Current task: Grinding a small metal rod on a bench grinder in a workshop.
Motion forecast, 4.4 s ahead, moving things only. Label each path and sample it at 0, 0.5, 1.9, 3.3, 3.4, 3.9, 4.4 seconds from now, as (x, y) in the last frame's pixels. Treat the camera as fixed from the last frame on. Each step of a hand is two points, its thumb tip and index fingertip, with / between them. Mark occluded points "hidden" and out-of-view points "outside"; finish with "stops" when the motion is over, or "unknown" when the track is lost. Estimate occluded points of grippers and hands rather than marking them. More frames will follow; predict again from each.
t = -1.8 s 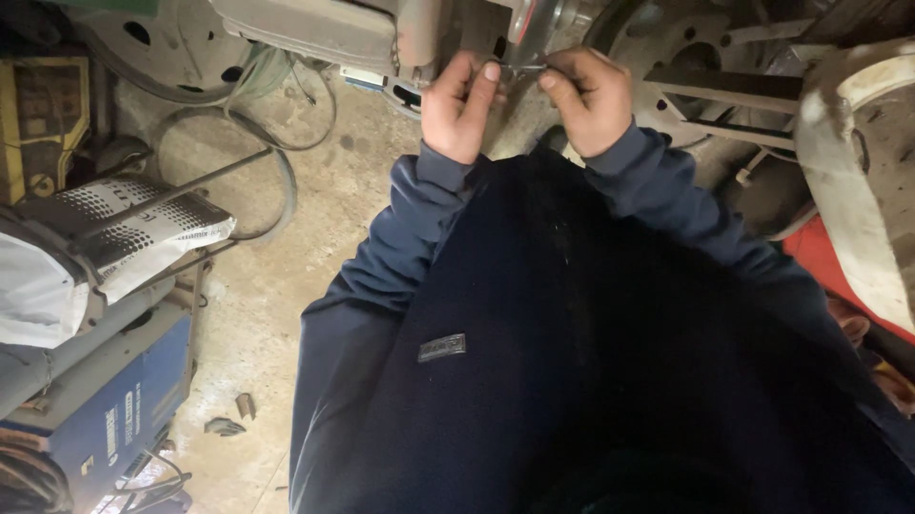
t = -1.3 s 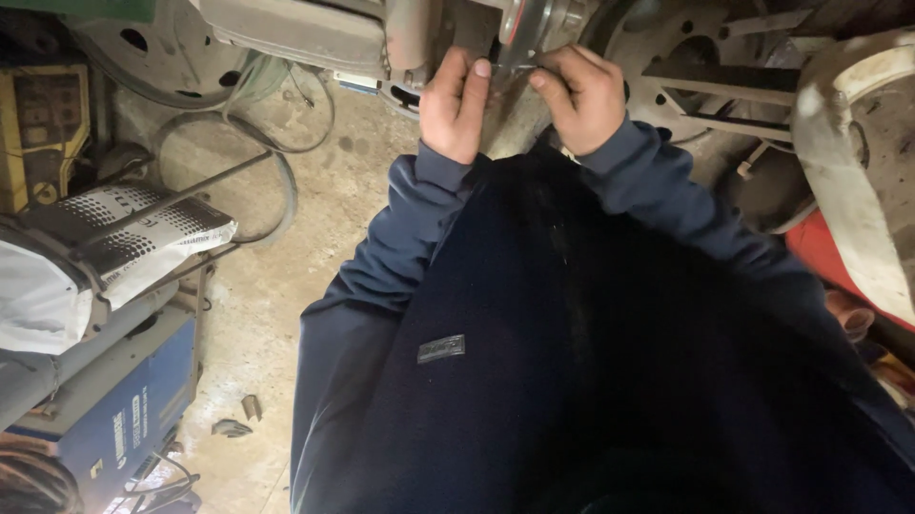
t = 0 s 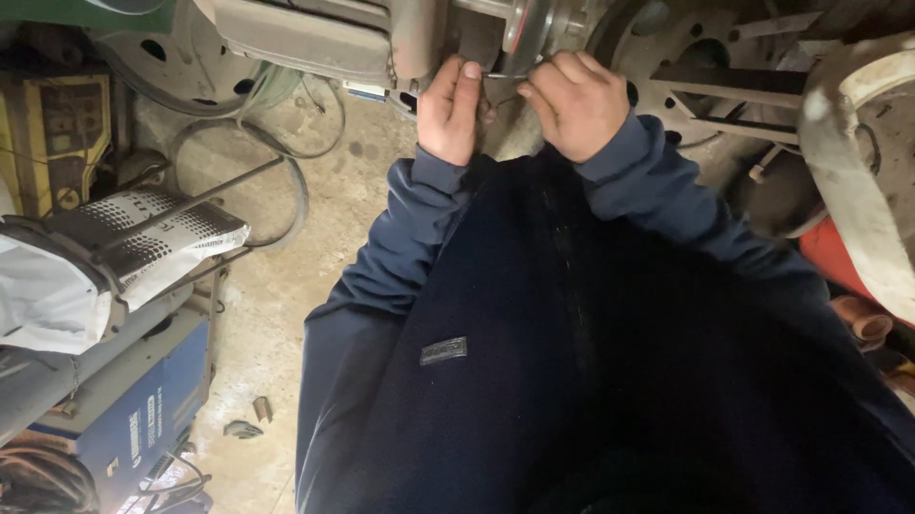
small metal rod: (503, 77) (506, 79) (521, 92) (517, 69) (518, 68) (515, 77) (506, 81)
left hand: (473, 66)/(484, 85) (474, 68)/(489, 94) (491, 91)/(503, 108) (534, 133)/(519, 71) (534, 134)/(519, 73) (525, 111)/(523, 72) (505, 92)/(521, 91)
right hand: (521, 89)/(534, 84) (524, 90)/(537, 84) (538, 104)/(545, 83) (534, 70)/(549, 79) (534, 66)/(539, 76) (538, 63)/(536, 92) (527, 110)/(542, 78)

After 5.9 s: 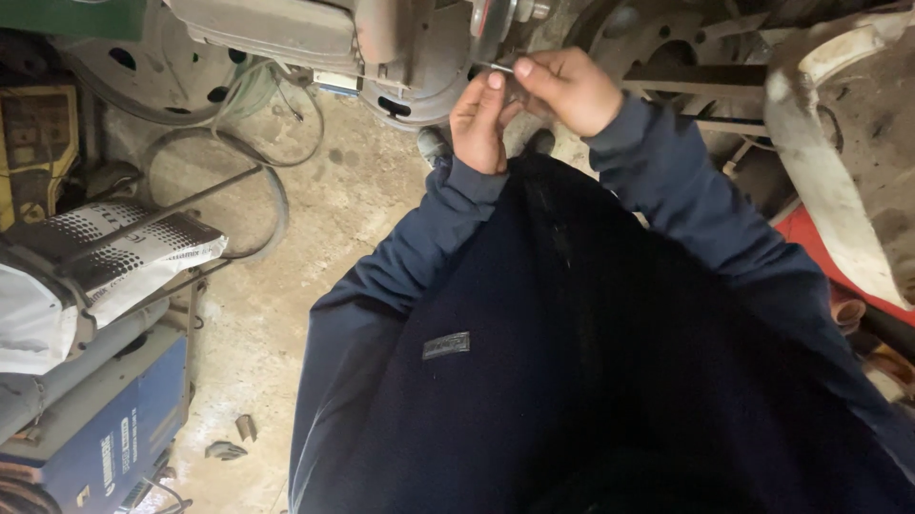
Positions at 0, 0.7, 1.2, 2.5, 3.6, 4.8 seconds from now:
small metal rod: (503, 69) (509, 76) (509, 73) (611, 160) outside hidden
left hand: (494, 84)/(507, 71) (499, 82)/(508, 77) (498, 83)/(507, 73) (587, 150)/(591, 150) outside unknown
right hand: (522, 66)/(519, 97) (518, 93)/(529, 70) (513, 89)/(522, 83) (624, 185)/(640, 178) (867, 378)/(871, 374) outside

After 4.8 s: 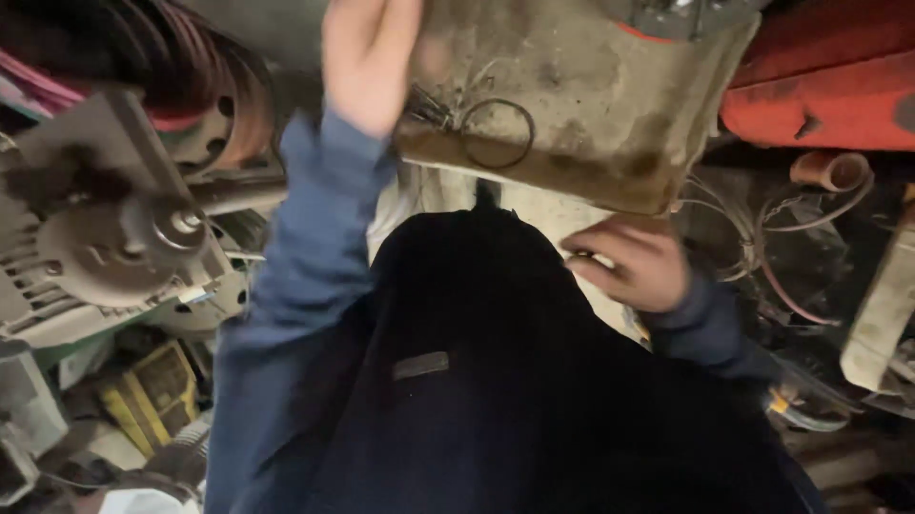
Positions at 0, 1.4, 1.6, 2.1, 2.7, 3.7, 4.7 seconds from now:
small metal rod: hidden hidden hidden (392, 255) (307, 259) (286, 242) (295, 253)
right hand: (567, 260)/(572, 241) (450, 126)/(432, 101) (447, 129)/(434, 97) (412, 263)/(406, 243) (304, 271)/(302, 265) (277, 252)/(288, 251) (287, 266)/(279, 258)

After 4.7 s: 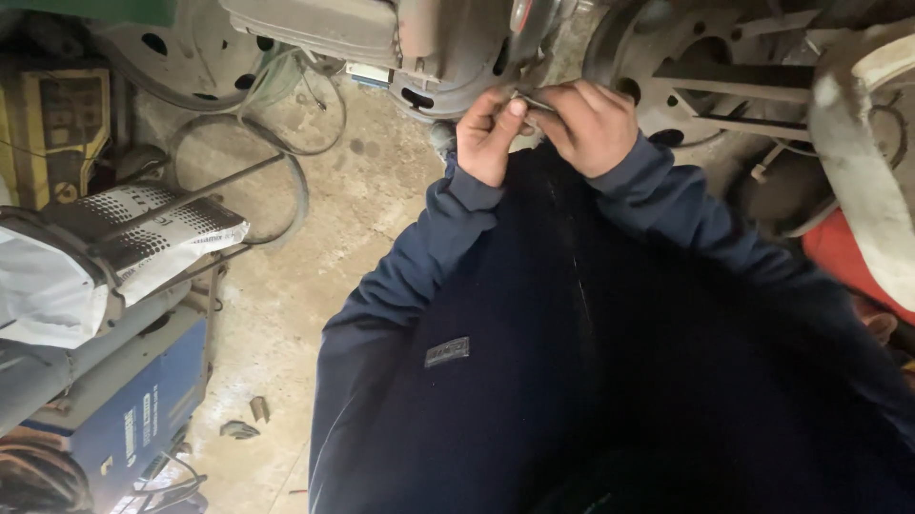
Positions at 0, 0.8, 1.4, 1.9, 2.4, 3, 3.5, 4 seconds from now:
small metal rod: (533, 101) (534, 65) (534, 59) (533, 69) (530, 88) (530, 63) stops
left hand: (519, 107)/(524, 97) (525, 114)/(525, 69) (529, 119)/(526, 69) (524, 115)/(529, 77) (513, 94)/(527, 98) (528, 130)/(493, 60) (535, 129)/(506, 59) (529, 123)/(504, 58)
right hand: (536, 110)/(544, 95) (539, 74)/(547, 59) (543, 52)/(557, 64) (545, 56)/(543, 94) (531, 101)/(540, 85) (531, 72)/(546, 63) (555, 59)/(549, 84) (566, 43)/(546, 84)

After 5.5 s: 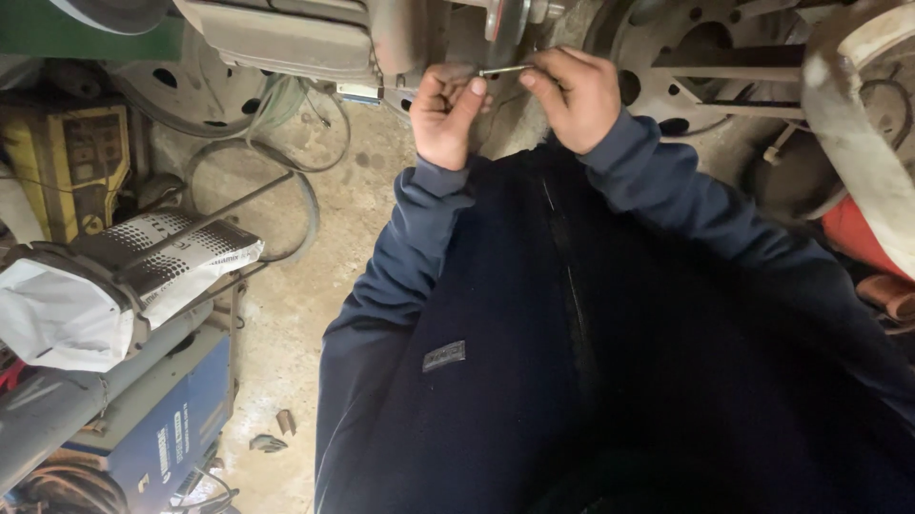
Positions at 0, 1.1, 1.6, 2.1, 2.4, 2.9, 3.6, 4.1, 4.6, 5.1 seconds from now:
small metal rod: (503, 70) (495, 66) (503, 63) (502, 61) (501, 60) (502, 64) (496, 61) (488, 59) (498, 89) (506, 98)
left hand: (478, 84)/(470, 73) (467, 77)/(467, 69) (472, 70)/(476, 70) (472, 65)/(475, 76) (469, 63)/(471, 81) (470, 65)/(488, 86) (457, 52)/(469, 95) (454, 50)/(463, 91) (485, 110)/(513, 124) (499, 108)/(506, 91)
right hand: (526, 75)/(531, 64) (525, 69)/(522, 71) (528, 68)/(529, 62) (528, 62)/(528, 61) (526, 60)/(527, 62) (528, 58)/(523, 76) (523, 55)/(523, 67) (514, 52)/(515, 71) (503, 115)/(495, 99) (516, 109)/(524, 98)

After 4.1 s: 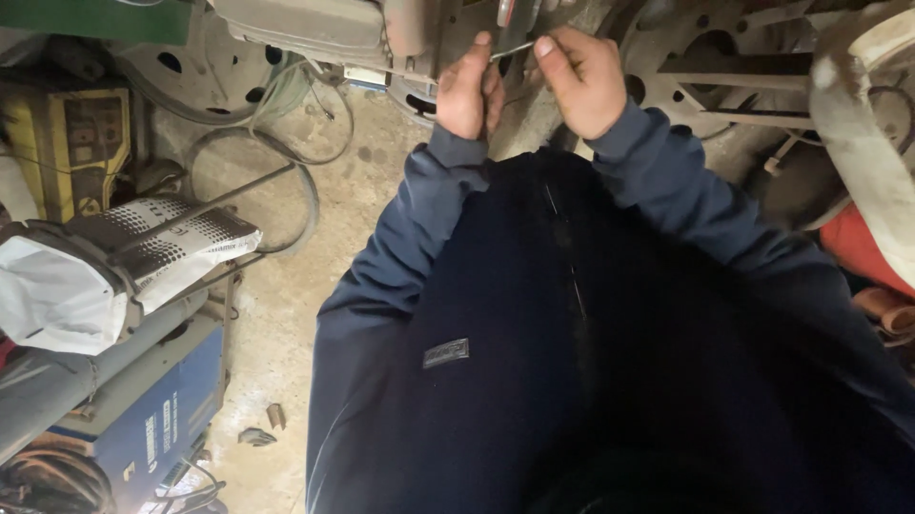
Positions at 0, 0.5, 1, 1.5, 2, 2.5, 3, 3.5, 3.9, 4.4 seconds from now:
small metal rod: (510, 51) (519, 82) (526, 92) (529, 78) (534, 59) (537, 58) stops
left hand: (476, 41)/(482, 83) (504, 103)/(531, 119) (518, 101)/(526, 86) (523, 96)/(537, 85) (522, 76)/(540, 66) (527, 76)/(537, 66) (523, 74)/(537, 77) (526, 74)/(537, 65) stops
right hand: (539, 44)/(538, 65) (523, 108)/(516, 92) (536, 103)/(545, 92) (539, 85)/(554, 73) (550, 72)/(564, 66) (553, 54)/(547, 80) (547, 87)/(573, 57) (550, 75)/(563, 62) (562, 61)/(561, 88) (550, 81)/(567, 54)

